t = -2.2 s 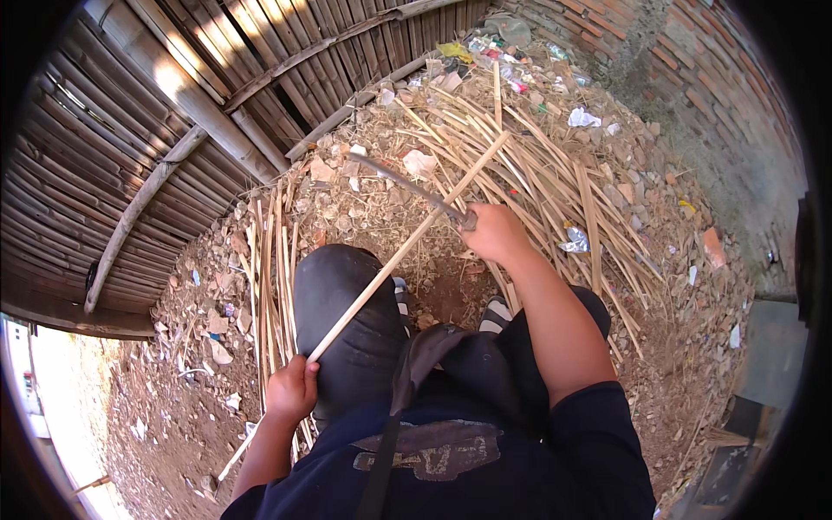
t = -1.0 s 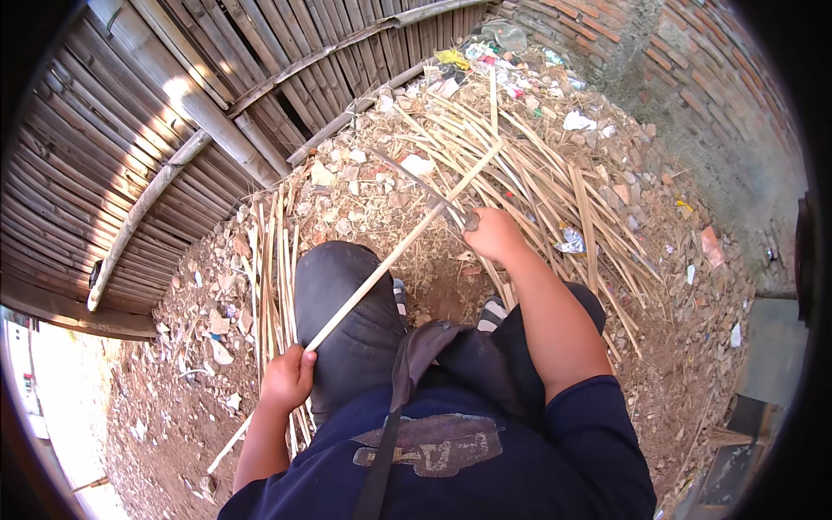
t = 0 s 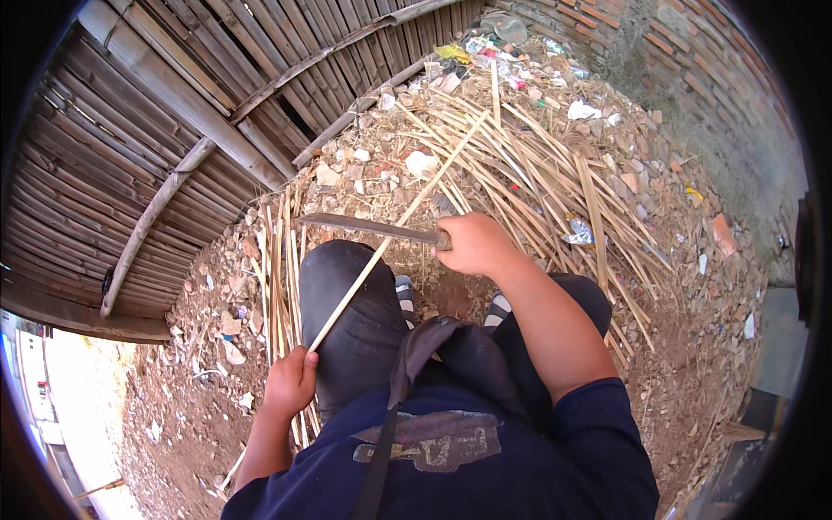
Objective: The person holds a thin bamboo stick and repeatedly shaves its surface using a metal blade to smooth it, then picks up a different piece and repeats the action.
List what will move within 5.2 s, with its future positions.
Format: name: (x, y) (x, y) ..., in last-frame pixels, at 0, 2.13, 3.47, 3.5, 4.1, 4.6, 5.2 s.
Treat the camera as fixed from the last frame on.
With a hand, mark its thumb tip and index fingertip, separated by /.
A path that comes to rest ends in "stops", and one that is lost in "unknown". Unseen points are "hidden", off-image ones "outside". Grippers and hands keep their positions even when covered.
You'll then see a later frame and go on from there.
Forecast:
long metal blade: (380, 229) (395, 213) (402, 207) (393, 220) (374, 247) (385, 240) (413, 184)
thin bamboo stick: (360, 278) (361, 284) (355, 296) (354, 297) (360, 294) (362, 291) (365, 283)
right hand: (440, 253)/(448, 236) (453, 240)/(455, 224) (457, 240)/(458, 224) (455, 244)/(454, 229) (445, 258)/(444, 244) (448, 253)/(452, 237) (463, 235)/(462, 222)

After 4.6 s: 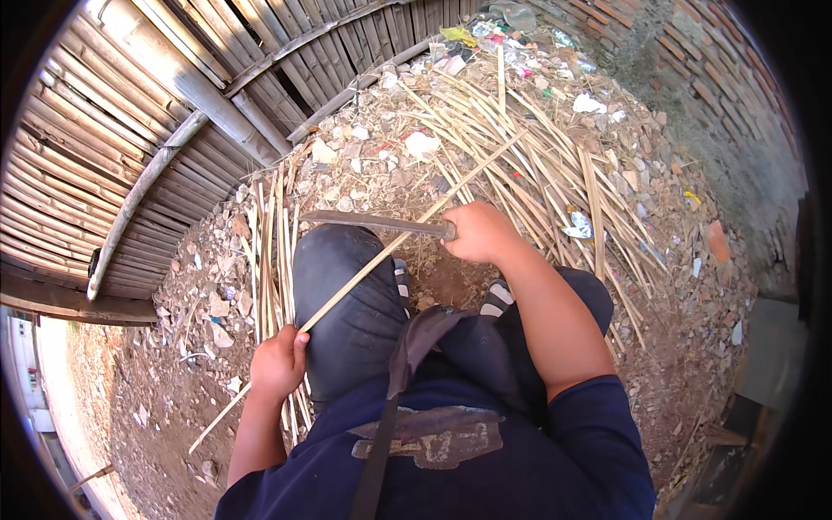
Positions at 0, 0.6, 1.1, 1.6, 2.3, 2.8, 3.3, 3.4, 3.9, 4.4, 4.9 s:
long metal blade: (386, 222) (418, 166) (425, 164) (410, 174) (410, 175) (411, 174) (395, 201) (396, 205) (411, 185) (402, 185) (424, 170)
thin bamboo stick: (360, 276) (363, 268) (361, 270) (364, 266) (359, 271) (357, 271) (353, 269) (353, 268) (353, 264) (345, 277) (343, 277)
left hand: (305, 335)/(293, 346) (304, 331)/(293, 344) (304, 330)/(293, 343) (305, 330)/(293, 343) (305, 331)/(294, 345) (304, 330)/(293, 343) (294, 347)/(284, 363) (293, 347)/(284, 362) (282, 343)/(274, 355) (277, 349)/(265, 362) (278, 343)/(267, 355)
right hand: (452, 239)/(456, 223) (469, 222)/(467, 207) (472, 217)/(472, 198) (463, 226)/(462, 213) (461, 221)/(463, 207) (463, 220)/(465, 204) (461, 226)/(468, 210) (464, 226)/(471, 211) (469, 224)/(480, 211) (466, 223)/(468, 209) (476, 216)/(478, 197)

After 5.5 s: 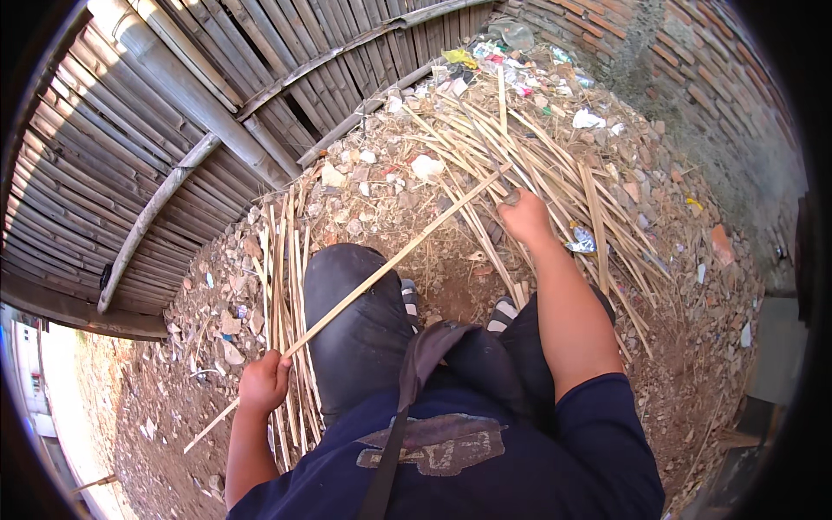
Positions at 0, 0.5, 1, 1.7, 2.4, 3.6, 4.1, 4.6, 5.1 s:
long metal blade: (476, 166) (479, 146) (521, 136) (588, 214) hidden hidden hidden hidden hidden
thin bamboo stick: (354, 295) (340, 290) (259, 362) hidden hidden hidden hidden hidden hidden
left hand: (287, 356)/(276, 368) (275, 372)/(266, 382) (263, 399)/(248, 393) (307, 407)/(307, 412) (296, 392)/(291, 393) (290, 393)/(288, 395) (294, 396)/(293, 398) (297, 401)/(296, 404) (300, 397)/(300, 399)
right hand: (501, 205)/(513, 194) (494, 202)/(511, 189) (511, 193)/(522, 192) (588, 262)/(599, 261) (560, 376)/(566, 372) (551, 380)/(557, 377) (570, 374)/(575, 368) (603, 363)/(608, 354) (615, 354)/(622, 345)

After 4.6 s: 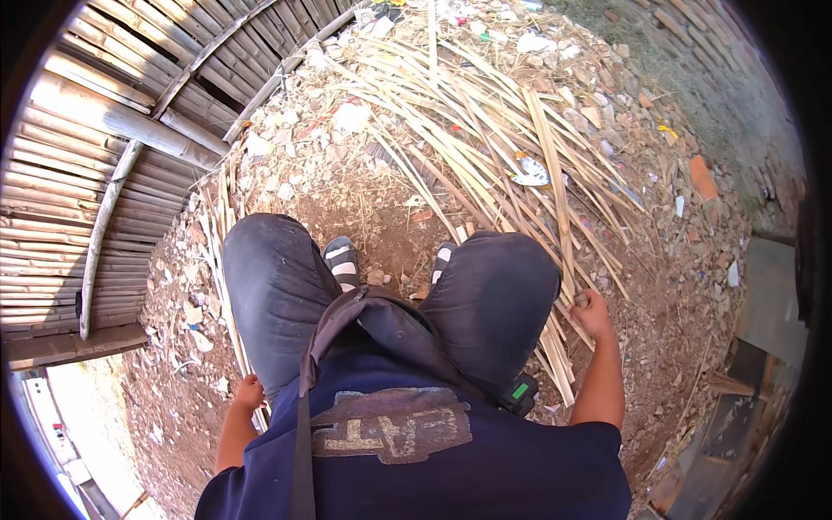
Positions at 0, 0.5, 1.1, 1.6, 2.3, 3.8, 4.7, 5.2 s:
long metal blade: hidden hidden hidden hidden hidden (566, 215) (523, 167) (572, 98)
flat bamboo strip with node: hidden hidden hidden hidden hidden (587, 267) (443, 182) (316, 179)
left hand: (263, 379)/(263, 381) (265, 375)/(267, 375) (267, 370)/(266, 372) (260, 381)/(262, 380) (260, 382)/(265, 378) (221, 318)/(223, 318) (312, 160)/(314, 130) (231, 261)/(218, 266)
right hand: (569, 309)/(574, 298) (582, 299)/(590, 287) (566, 293)/(576, 281) (530, 282)/(537, 282) (528, 287)/(534, 284) (589, 284)/(598, 271) (584, 253)/(585, 228) (605, 186)/(618, 165)

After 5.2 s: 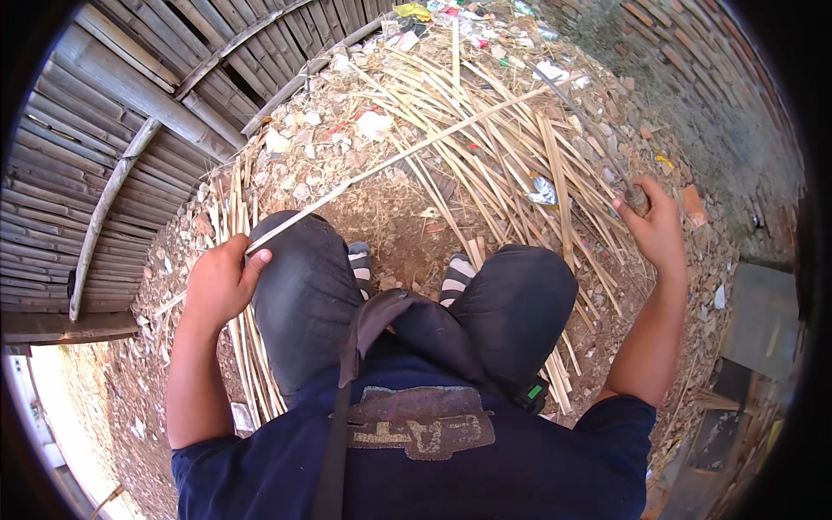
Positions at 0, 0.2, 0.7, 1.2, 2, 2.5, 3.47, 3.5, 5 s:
long metal blade: (593, 130) (478, 142) (322, 211) (338, 185) (332, 188) (330, 195) (327, 194) (337, 163) (314, 222)
flat bamboo strip with node: (358, 179) (341, 209) (336, 209) (350, 208) (346, 201) (335, 208) (336, 208) (335, 205) (322, 213)
left hand: (263, 253)/(246, 257) (258, 298)/(249, 309) (266, 321)/(260, 330) (270, 318)/(263, 326) (268, 315)/(262, 326) (265, 325)/(259, 338) (264, 322)/(259, 334) (264, 322)/(260, 334) (263, 324)/(255, 339)
right hand: (615, 207)/(627, 190) (531, 203)/(540, 179) (397, 216)/(399, 196) (412, 203)/(412, 190) (414, 189)/(416, 173) (409, 189)/(408, 172) (405, 197)/(404, 183) (413, 188)/(413, 175) (398, 214)/(394, 199)

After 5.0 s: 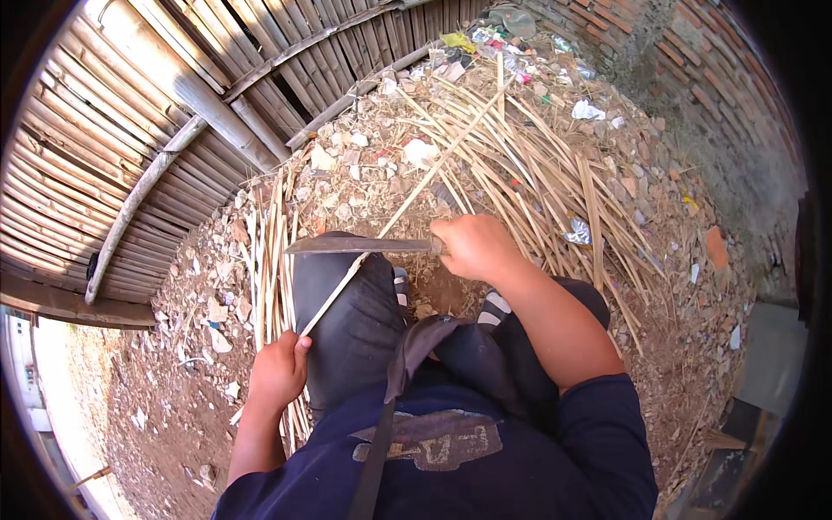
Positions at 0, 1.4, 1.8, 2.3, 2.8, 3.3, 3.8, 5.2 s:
long metal blade: (370, 244) (444, 170) (472, 159) (470, 143) (462, 149) (426, 170) (401, 204) (387, 204)
flat bamboo strip with node: (380, 237) (391, 250) (393, 252) (390, 245) (382, 246) (376, 245) (387, 252) (384, 247)
left hand: (307, 338)/(295, 352) (308, 343)/(290, 351) (311, 340)/(295, 346) (297, 348)/(282, 355) (288, 353)/(276, 356) (308, 365)/(300, 372) (313, 358)/(301, 371) (307, 348)/(302, 365)
right hand: (454, 246)/(451, 231) (491, 215)/(492, 202) (506, 206)/(507, 192) (508, 198)/(514, 185) (500, 201)/(505, 183) (487, 213)/(487, 195) (467, 234)/(469, 218) (461, 231)/(462, 213)

